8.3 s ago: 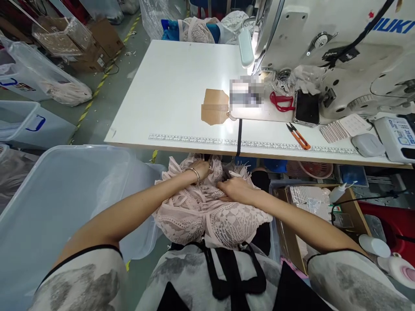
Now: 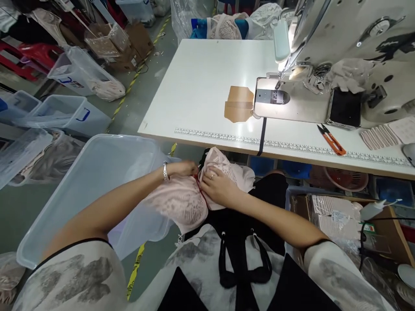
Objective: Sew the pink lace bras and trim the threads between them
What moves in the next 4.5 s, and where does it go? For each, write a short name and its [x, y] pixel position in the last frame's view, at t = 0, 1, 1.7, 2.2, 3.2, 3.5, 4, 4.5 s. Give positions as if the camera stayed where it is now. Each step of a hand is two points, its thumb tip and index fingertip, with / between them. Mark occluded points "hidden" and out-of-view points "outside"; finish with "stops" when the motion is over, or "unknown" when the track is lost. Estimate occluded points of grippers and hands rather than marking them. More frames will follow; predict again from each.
bundle of pink lace bras: [200, 190] [200, 187] stops
red fabric strip: [199, 185] [198, 182] [198, 183] [198, 185] [194, 169] [193, 164] stops
left hand: [202, 173]/[197, 176] [191, 171]/[192, 178] [194, 170]/[191, 179] [196, 173]/[194, 180] [206, 232]/[212, 221] [193, 199]/[201, 196] [207, 192]/[203, 191] [206, 193]/[203, 188]
right hand: [202, 186]/[201, 184] [200, 178]/[206, 179] [296, 178]/[293, 182] [202, 176]/[203, 177] [191, 165]/[191, 166] [206, 176]/[206, 174] [203, 184]/[208, 181] [203, 179]/[209, 179]

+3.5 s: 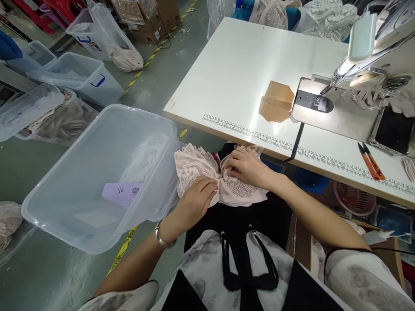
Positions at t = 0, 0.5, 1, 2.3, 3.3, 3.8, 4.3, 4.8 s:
left hand: [214, 192]/[220, 191] [227, 187]/[222, 186] [229, 189]/[225, 183] [231, 189]/[228, 183] [232, 193]/[232, 185] [233, 193]/[229, 190] [226, 190]/[224, 196] [227, 187]/[223, 187]
right hand: [228, 171]/[227, 169] [228, 179]/[231, 177] [228, 174]/[232, 175] [234, 168]/[242, 170] [235, 171]/[243, 173] [235, 173]/[242, 174] [228, 166]/[228, 168] [235, 177]/[237, 183]

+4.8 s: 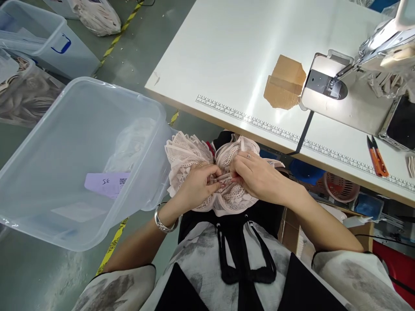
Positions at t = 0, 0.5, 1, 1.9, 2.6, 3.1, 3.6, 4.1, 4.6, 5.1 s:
left hand: [223, 182]/[219, 183] [229, 178]/[225, 185] [229, 175]/[218, 187] [218, 175]/[220, 172] [236, 200]/[232, 203] [235, 197]/[234, 203] [234, 191]/[230, 204] [232, 192]/[224, 198] [224, 181]/[222, 187] [233, 197]/[228, 193]
right hand: [234, 174]/[235, 180] [232, 173]/[236, 176] [232, 170]/[236, 174] [229, 165]/[228, 170] [244, 193]/[246, 194] [242, 185]/[247, 190] [241, 182]/[245, 190] [228, 159]/[228, 161] [241, 187]/[244, 192] [238, 181]/[244, 185]

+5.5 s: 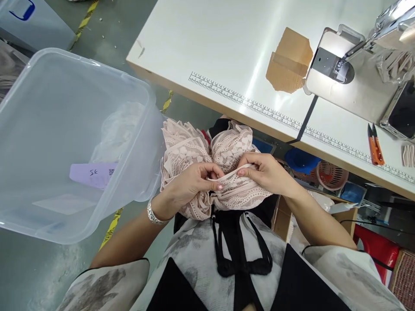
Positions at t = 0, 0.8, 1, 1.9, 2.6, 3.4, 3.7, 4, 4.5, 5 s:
left hand: [228, 189]/[224, 181] [228, 188]/[232, 178] [228, 188]/[232, 179] [227, 185]/[227, 185] [202, 168]/[198, 167] [227, 183]/[225, 181] [230, 179]/[222, 182] [229, 181]/[224, 179] [226, 184]/[227, 177] [226, 188]/[224, 184]
right hand: [237, 171]/[240, 174] [241, 170]/[243, 175] [240, 172]/[241, 175] [241, 176]/[244, 179] [226, 151]/[226, 156] [231, 179]/[237, 175] [230, 170]/[235, 178] [229, 174]/[236, 170] [235, 163]/[244, 166] [235, 165]/[244, 166]

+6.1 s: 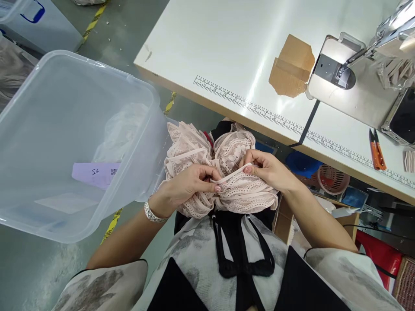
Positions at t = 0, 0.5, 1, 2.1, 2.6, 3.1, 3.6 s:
left hand: [225, 191]/[223, 188] [224, 180]/[217, 184] [216, 164]/[220, 158] [225, 184]/[223, 179] [226, 185]/[222, 180] [232, 183]/[224, 180] [232, 184]/[223, 180]
right hand: [241, 170]/[249, 171] [234, 152]/[236, 153] [232, 150]/[233, 154] [240, 157]/[245, 162] stops

